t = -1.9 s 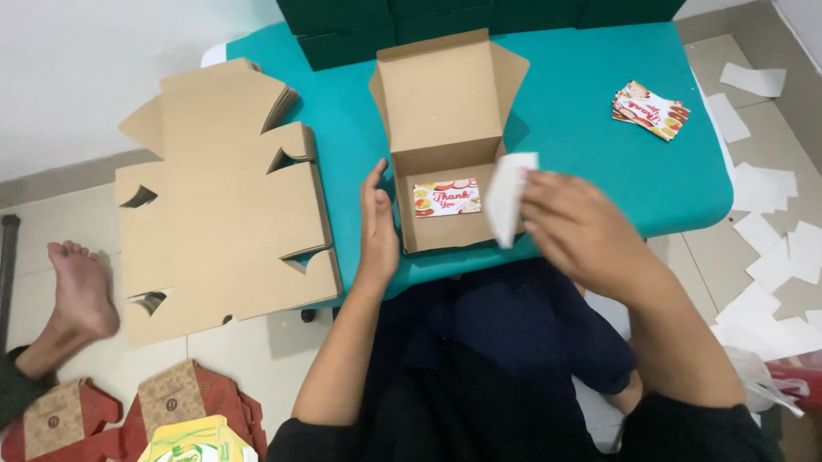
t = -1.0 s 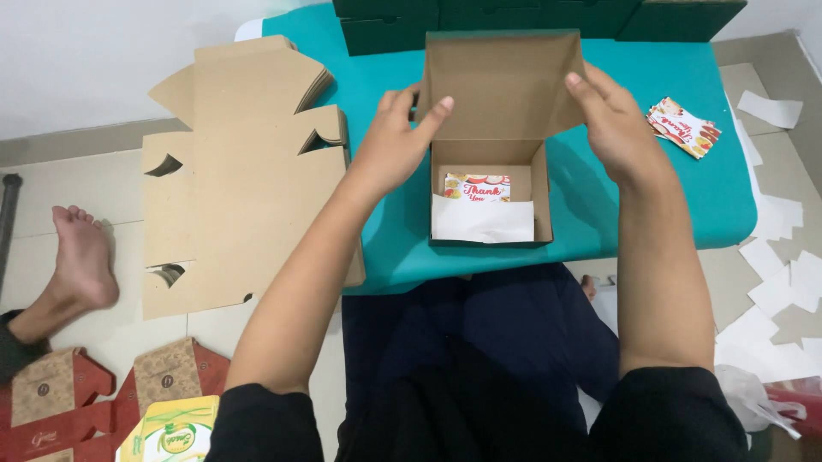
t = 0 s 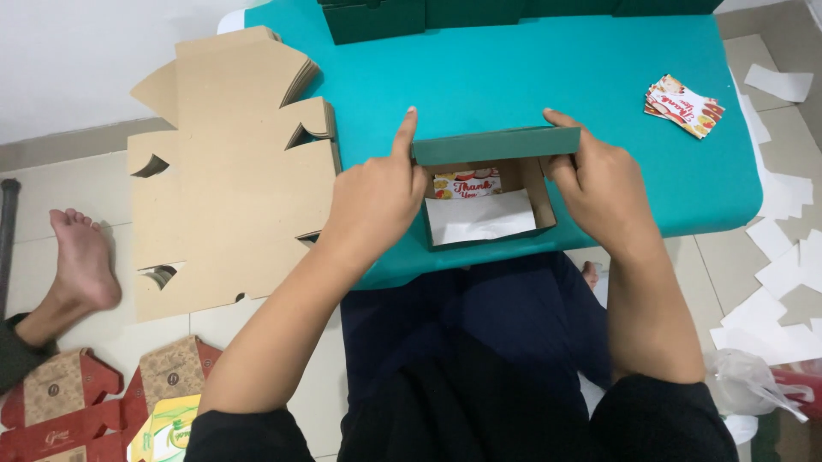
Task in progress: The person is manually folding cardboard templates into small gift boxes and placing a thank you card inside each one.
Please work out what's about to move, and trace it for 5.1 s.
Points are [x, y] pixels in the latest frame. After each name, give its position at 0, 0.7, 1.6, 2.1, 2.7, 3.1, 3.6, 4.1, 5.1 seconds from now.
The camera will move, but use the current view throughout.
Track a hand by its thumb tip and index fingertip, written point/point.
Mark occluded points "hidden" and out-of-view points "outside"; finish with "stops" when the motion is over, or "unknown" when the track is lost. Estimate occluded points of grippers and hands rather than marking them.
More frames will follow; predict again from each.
green leaf-patterned gift box: [491, 180] [480, 178] [481, 176] [486, 177] [495, 179] [498, 180] [500, 180] [504, 180] [507, 180]
white paper slip: [480, 217] [480, 217] [480, 217] [480, 217] [480, 217] [480, 217] [480, 217] [480, 217] [506, 221]
left hand: [409, 164]/[405, 114] [399, 177]/[415, 130] [396, 186]/[413, 130] [400, 190]/[416, 132] [412, 191]/[424, 136] [416, 192]/[426, 136] [421, 195]/[429, 137] [425, 196]/[433, 139] [544, 280]/[541, 250]
right hand: [570, 152]/[550, 114] [558, 160]/[547, 124] [557, 171]/[537, 121] [558, 170]/[540, 128] [575, 173]/[547, 132] [577, 176]/[547, 131] [583, 177]/[545, 130] [596, 185]/[549, 129] [589, 182]/[549, 128]

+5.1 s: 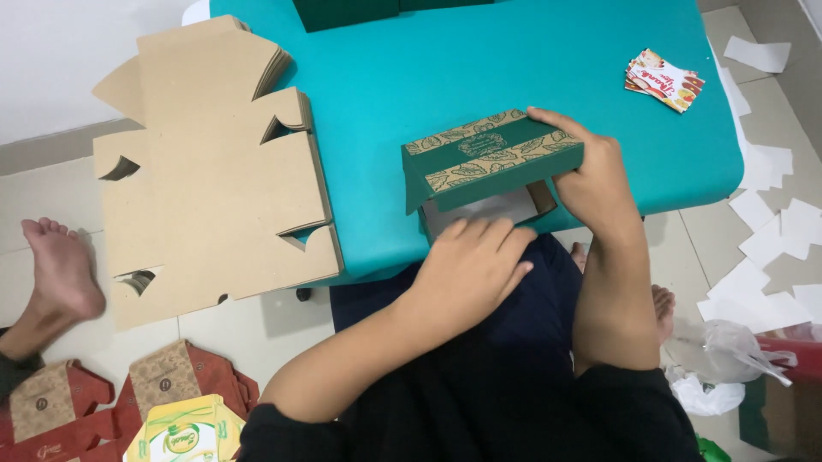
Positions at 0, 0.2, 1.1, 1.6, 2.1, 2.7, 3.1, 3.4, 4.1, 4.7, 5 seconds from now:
green leaf-patterned gift box: [488, 167] [489, 168] [484, 175] [480, 175] [478, 174] [473, 171] stops
white paper slip: [488, 209] hidden hidden [469, 224] stops
left hand: [530, 267]/[525, 237] [540, 240]/[549, 189] [536, 269]/[549, 210] [412, 204]/[398, 210] [412, 194]/[397, 211] [386, 199]/[383, 192] [384, 198]/[379, 190] [386, 201]/[379, 192] [386, 205]/[374, 200] [381, 201]/[369, 201] [389, 209]/[380, 201]
right hand: [571, 164]/[528, 110] [576, 171]/[529, 114] [561, 188]/[524, 127] [531, 182]/[529, 131] [547, 177]/[526, 130] [528, 173]/[526, 130] [526, 175]/[527, 129] [527, 175]/[527, 129] [522, 179]/[526, 136] stops

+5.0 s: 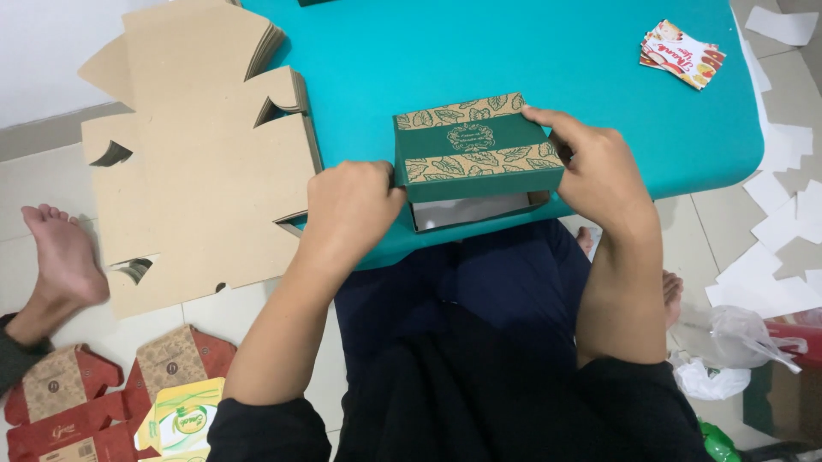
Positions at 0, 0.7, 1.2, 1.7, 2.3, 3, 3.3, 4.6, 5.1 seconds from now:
green leaf-patterned gift box: [475, 155] [477, 160] [475, 159] [474, 155] outside outside hidden hidden hidden
die-cut cardboard box template: [200, 153] [200, 153] [200, 153] [200, 153] [200, 153] [200, 153] [200, 153] [199, 149] [180, 129]
left hand: [390, 193]/[381, 185] [457, 252]/[437, 170] [457, 244]/[444, 183] [452, 258]/[407, 194] outside outside [259, 183]/[252, 132] [210, 294]/[172, 222] [122, 237]/[109, 238]
right hand: [525, 163]/[532, 112] [537, 213]/[526, 169] [531, 230]/[526, 166] [544, 205]/[554, 155] outside outside [362, 100]/[330, 59] [280, 230]/[267, 224] [251, 188]/[229, 183]

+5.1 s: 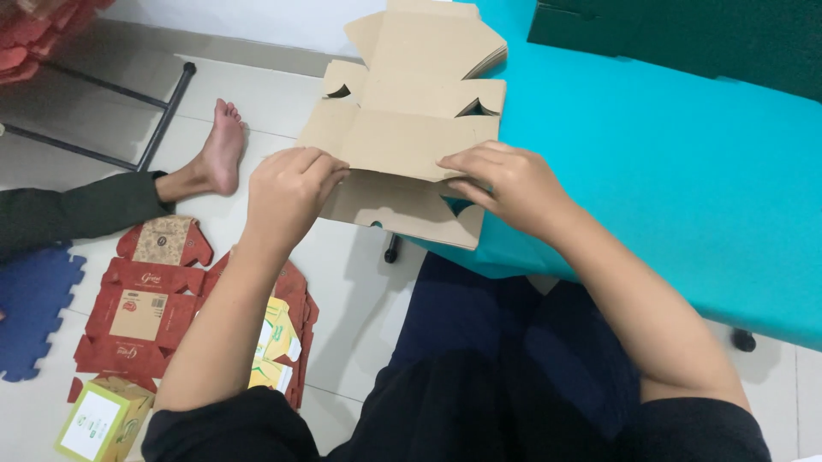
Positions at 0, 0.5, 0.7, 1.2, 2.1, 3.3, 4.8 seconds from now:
die-cut cardboard box template: [408, 113] [573, 172] [626, 206] [660, 210] [674, 205] [686, 202] [658, 206]
left hand: [347, 169]/[340, 165] [434, 239]/[439, 234] [520, 262]/[530, 253] [567, 249]/[573, 235] [595, 318]/[628, 260] [608, 308]/[639, 272] [611, 306]/[632, 246]
right hand: [458, 179]/[447, 167] [662, 287]/[680, 252] [700, 325]/[722, 309] [722, 324]/[743, 323] [651, 299]/[663, 268] [720, 304]/[709, 288] [637, 267]/[643, 249]

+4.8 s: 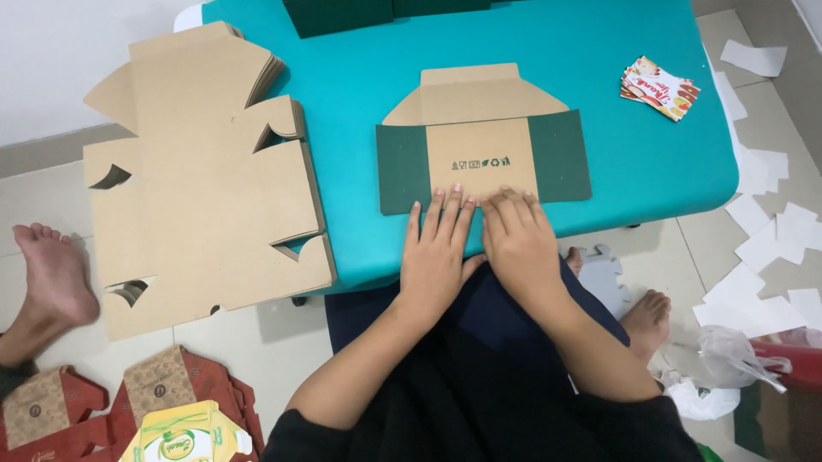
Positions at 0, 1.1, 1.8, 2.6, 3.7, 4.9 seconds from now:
die-cut cardboard box template: [480, 148] [484, 153] [532, 179] [493, 145] [493, 144] [476, 135]
left hand: [485, 257]/[473, 197] [436, 211]/[387, 158] [452, 247]/[399, 186] [487, 280]/[475, 223] [483, 277]/[469, 220] [391, 231]/[413, 198]
right hand: [483, 217]/[481, 198] [532, 210]/[574, 161] [647, 219]/[650, 199] [487, 229]/[481, 213] [689, 230]/[672, 189] [476, 212]/[466, 204]

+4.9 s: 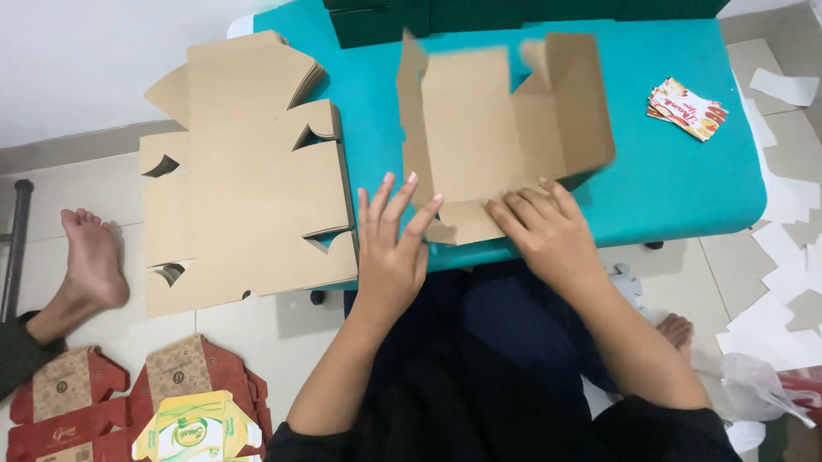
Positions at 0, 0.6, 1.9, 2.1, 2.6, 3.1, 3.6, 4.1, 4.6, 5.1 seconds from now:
die-cut cardboard box template: [503, 139] [506, 151] [534, 147] [535, 148] [531, 148] [542, 149] [543, 150] [547, 144] stops
left hand: [417, 226]/[440, 195] [464, 248]/[468, 205] [438, 245]/[426, 210] [442, 245]/[427, 212] [479, 265]/[445, 212] [475, 270]/[444, 215] [484, 263]/[459, 207] [518, 270]/[502, 198] [542, 260]/[552, 187] [535, 264]/[530, 196]
right hand: [499, 212]/[490, 205] [526, 202]/[549, 160] [443, 245]/[441, 212] [465, 266]/[462, 227] [496, 247]/[486, 224] [529, 192]/[567, 149] [463, 231]/[466, 210] [520, 218]/[528, 200] [556, 252]/[553, 212] [593, 199]/[623, 163]

